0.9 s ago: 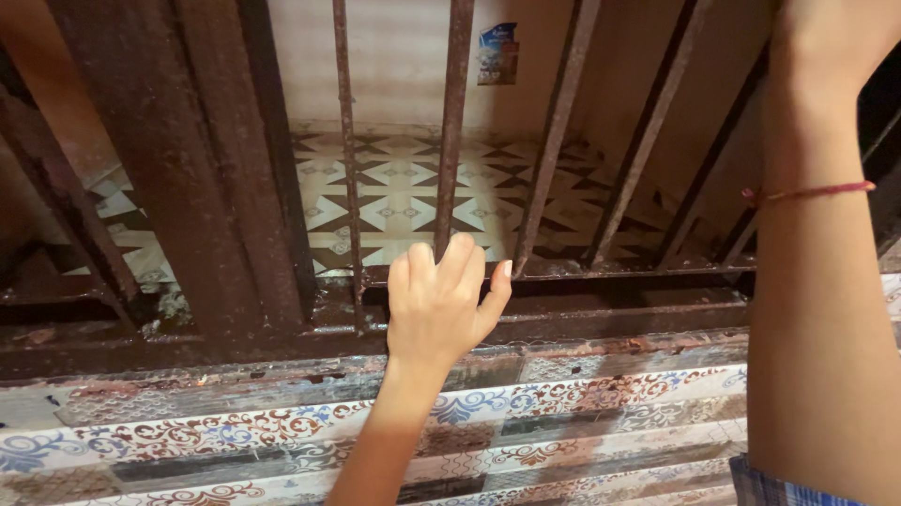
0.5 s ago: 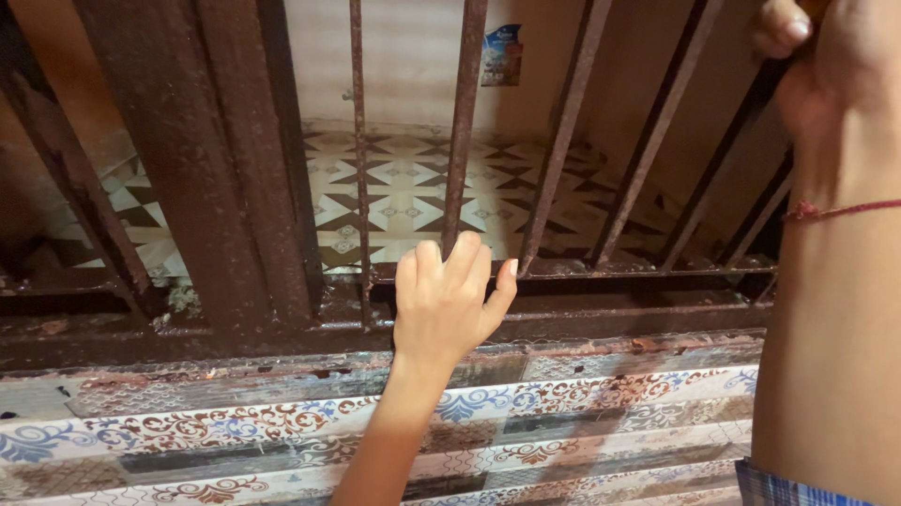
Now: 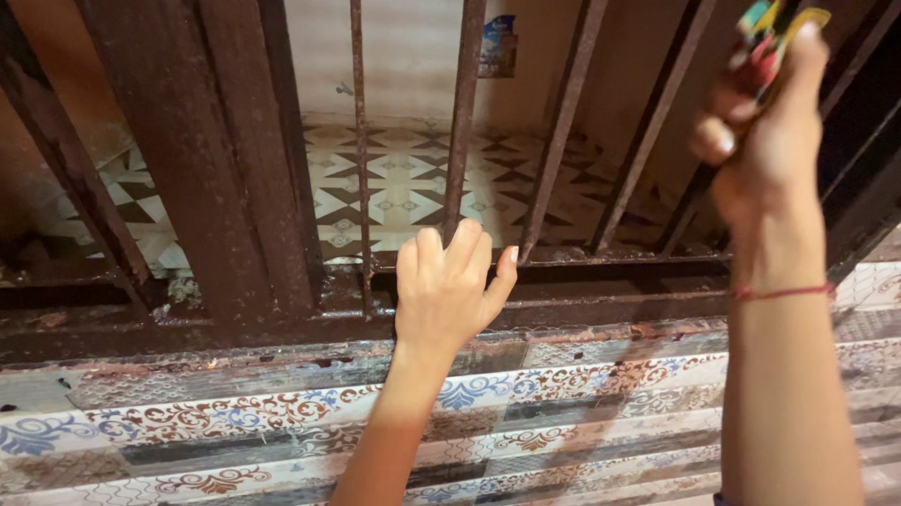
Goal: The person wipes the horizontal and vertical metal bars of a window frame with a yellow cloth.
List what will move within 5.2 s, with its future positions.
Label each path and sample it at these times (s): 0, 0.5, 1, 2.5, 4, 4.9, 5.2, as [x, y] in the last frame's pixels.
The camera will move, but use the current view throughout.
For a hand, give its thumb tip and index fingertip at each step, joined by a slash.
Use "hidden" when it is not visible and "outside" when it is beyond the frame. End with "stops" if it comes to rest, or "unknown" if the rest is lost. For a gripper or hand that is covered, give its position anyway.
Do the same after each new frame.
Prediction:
yellow patterned cloth: [771, 39] [716, 137] [694, 176] hidden [723, 158] [700, 216] [615, 248]
right hand: [817, 34]/[740, 76] [761, 124]/[711, 148] [720, 172]/[681, 174] outside [700, 139]/[683, 152] [677, 215]/[688, 186] [577, 272]/[627, 209]

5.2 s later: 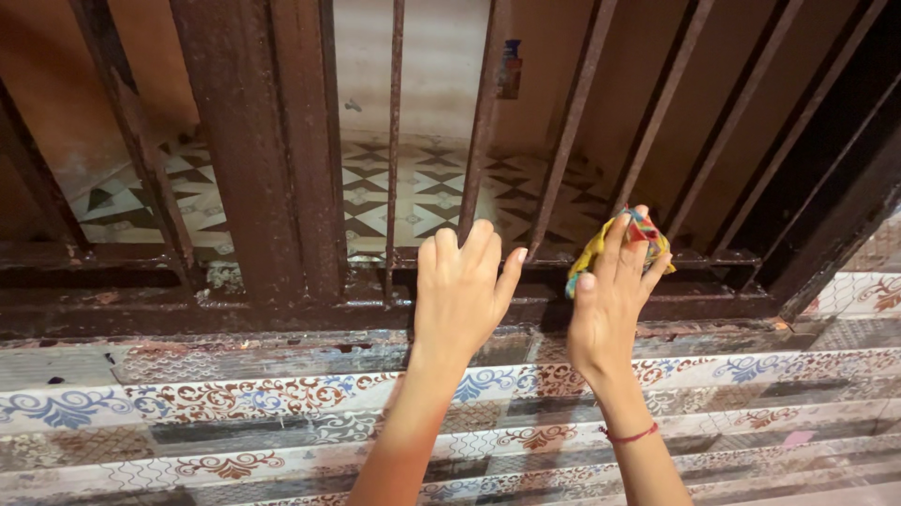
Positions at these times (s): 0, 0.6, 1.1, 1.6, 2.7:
yellow patterned cloth: [619, 247] [619, 143] [645, 91] [616, 164] [617, 210]
right hand: [584, 269]/[630, 212] [629, 146]/[669, 99] [642, 71]/[618, 103] [608, 148]/[593, 169] [613, 223]/[628, 192]

